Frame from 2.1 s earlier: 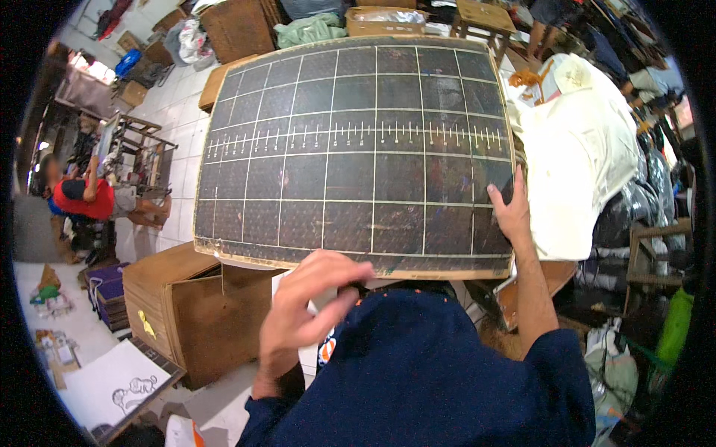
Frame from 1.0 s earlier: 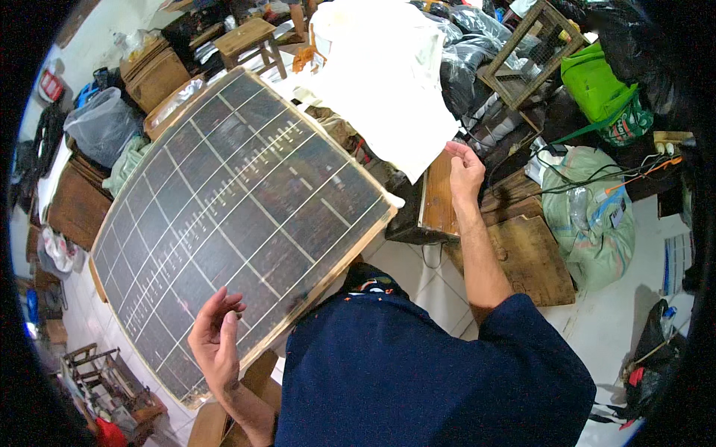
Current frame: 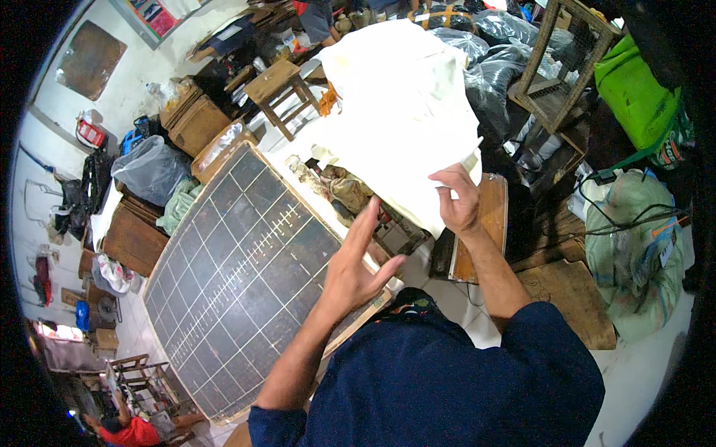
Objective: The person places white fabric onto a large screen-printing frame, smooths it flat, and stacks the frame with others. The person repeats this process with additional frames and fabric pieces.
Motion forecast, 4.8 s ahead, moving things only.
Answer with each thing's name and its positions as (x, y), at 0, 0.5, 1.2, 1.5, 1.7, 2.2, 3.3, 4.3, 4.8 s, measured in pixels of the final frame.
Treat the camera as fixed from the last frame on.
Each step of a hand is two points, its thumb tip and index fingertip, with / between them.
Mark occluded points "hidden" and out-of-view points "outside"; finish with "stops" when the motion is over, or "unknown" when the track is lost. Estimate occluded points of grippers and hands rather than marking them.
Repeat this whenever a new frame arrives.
white fabric piece: (401, 117) (406, 141) (258, 389) (247, 407) (259, 421) (269, 362) (271, 295) (261, 296) (263, 283)
left hand: (391, 255)/(373, 204) (393, 255)/(387, 240) outside outside outside (138, 407)/(143, 400) (248, 426)/(250, 426) (220, 406)/(220, 410) (199, 391)/(200, 391)
right hand: (440, 185)/(434, 179) (445, 190)/(446, 178) (416, 342)/(403, 333) (416, 229)/(409, 206) (428, 225)/(419, 198) (323, 180)/(321, 169) (420, 263)/(421, 257) (426, 281)/(421, 271) (389, 256)/(391, 245)

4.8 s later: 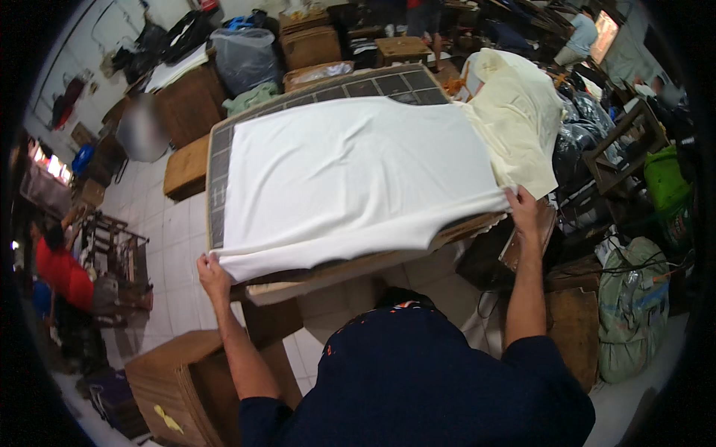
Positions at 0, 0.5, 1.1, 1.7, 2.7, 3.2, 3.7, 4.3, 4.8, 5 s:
white fabric piece: (358, 179) (354, 189) (364, 179) (329, 154) (328, 169) (327, 163) (327, 54) (320, 103) (334, 134) (336, 131)
left hand: (211, 253)/(208, 256) (205, 259)/(203, 263) (166, 248)/(173, 245) (178, 184)/(183, 189) (203, 227)/(205, 234) (162, 229)/(169, 228) (155, 61)/(165, 58) (204, 145)/(205, 156) (220, 161)/(214, 165) (220, 171)/(214, 170)
right hand: (505, 190)/(504, 186) (486, 172)/(487, 166) (543, 152)/(538, 145) (450, 77)/(452, 79) (393, 76)/(390, 78) (515, 83)/(501, 79) outside (463, 85)/(460, 86) (447, 97)/(454, 106) (460, 104)/(465, 114)

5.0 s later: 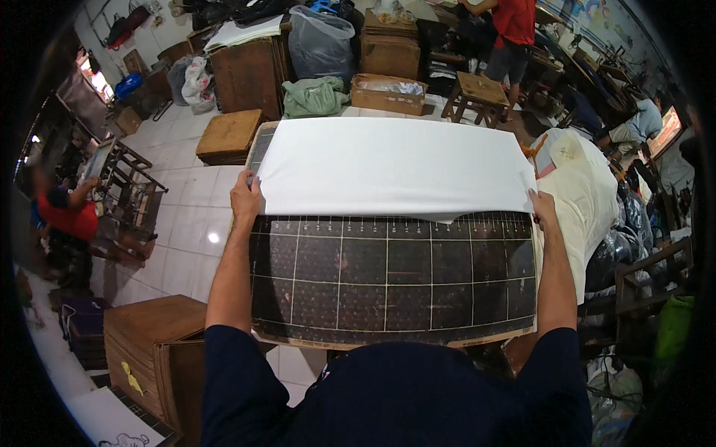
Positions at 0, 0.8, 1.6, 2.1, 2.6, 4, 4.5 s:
white fabric piece: (394, 168) (387, 192) (388, 218) (390, 230) (391, 234) (411, 245) (399, 240)
left hand: (257, 178)/(251, 173) (260, 214)/(250, 204) (259, 277)/(252, 264) (257, 299)/(247, 284) (253, 315)/(242, 298) (248, 322)/(238, 303) (250, 320)/(237, 304)
right hand: (529, 190)/(529, 201) (539, 209)/(545, 225) (557, 256)/(557, 269) (559, 277)/(561, 288) (556, 293)/(556, 304) (553, 305)/(550, 313) (549, 301)/(546, 308)

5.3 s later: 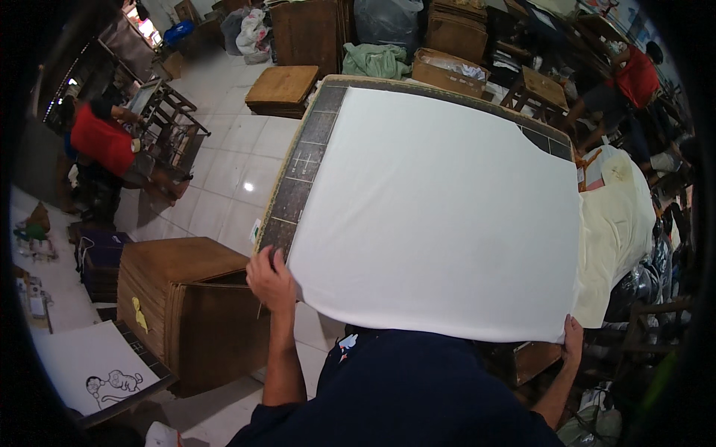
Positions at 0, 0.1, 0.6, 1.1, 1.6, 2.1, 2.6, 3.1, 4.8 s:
white fabric piece: (442, 215) (442, 214) (452, 214) (449, 218) (456, 223) (455, 225) (452, 220) (452, 217) (429, 224)
left hand: (282, 250)/(272, 244) (297, 222)/(287, 218) (335, 137)/(324, 137) (371, 124)/(368, 105) (369, 109)/(353, 95) (373, 109)/(357, 94) (432, 291)/(445, 263) (420, 329)/(426, 318) (280, 292)/(282, 292)
right hand: (568, 315)/(559, 316) (566, 314)/(557, 317) (561, 315)/(554, 322) (563, 320)/(556, 325) (567, 329)/(562, 332) (564, 327)/(559, 331) (474, 323)/(478, 305) (449, 331)/(445, 320) (448, 337)/(449, 330)

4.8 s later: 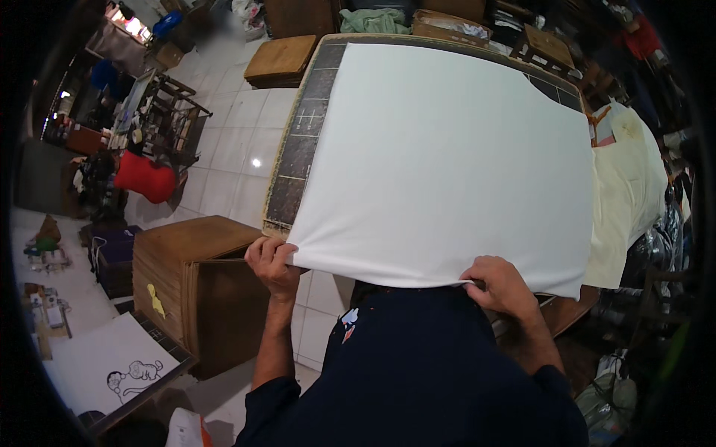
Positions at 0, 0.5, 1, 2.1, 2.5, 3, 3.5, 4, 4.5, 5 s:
white fabric piece: (442, 170) (439, 161) (438, 162) (455, 174) (474, 175) (479, 170) (477, 162) (473, 166) (468, 160) (466, 156)
left hand: (293, 248)/(295, 248) (298, 253)/(301, 248) (305, 252)/(304, 249) (337, 88)/(328, 92) (407, 136)/(407, 108) (539, 262)/(559, 254) (539, 271)/(557, 270) (507, 286)/(529, 285) (489, 296)/(516, 293) (502, 285)/(529, 254)
right hand: (469, 286)/(469, 278) (391, 146)/(392, 119) (330, 165)/(328, 134) (501, 311)/(501, 303) (527, 289)/(521, 289) (529, 284)/(523, 285) (537, 287)/(536, 288) (498, 294)/(495, 286) (473, 289)/(472, 283) (575, 297)/(563, 290)

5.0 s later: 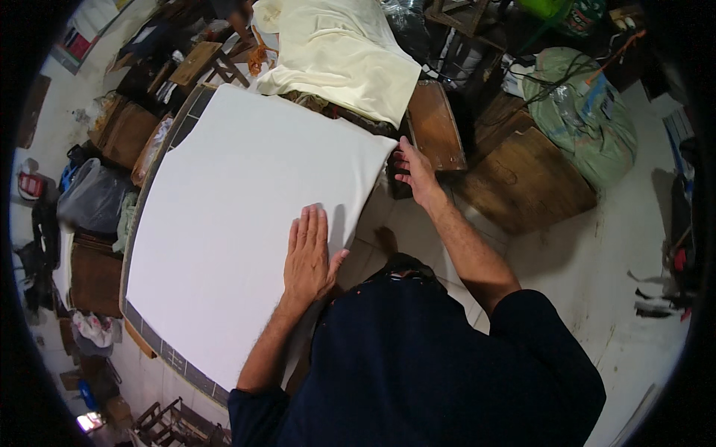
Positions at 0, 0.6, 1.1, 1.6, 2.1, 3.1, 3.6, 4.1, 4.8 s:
white fabric piece: (241, 223) (251, 238) (245, 237) (245, 237) (245, 237) (253, 240) (247, 243) stops
left hand: (346, 248)/(322, 210) (369, 195)/(343, 165) (267, 387)/(252, 401) (243, 416)/(240, 413) (244, 404)/(240, 402) (246, 410)/(250, 408) (247, 412)/(251, 410) (243, 413)/(248, 412) (242, 411)/(244, 411)
right hand: (404, 140)/(396, 150) (386, 156)/(388, 159) (313, 187)/(291, 157) (255, 299)/(235, 286) (170, 221)/(155, 200) (136, 212)/(152, 193) (145, 306)/(131, 290) (169, 235)/(152, 215) (174, 182)/(162, 164)

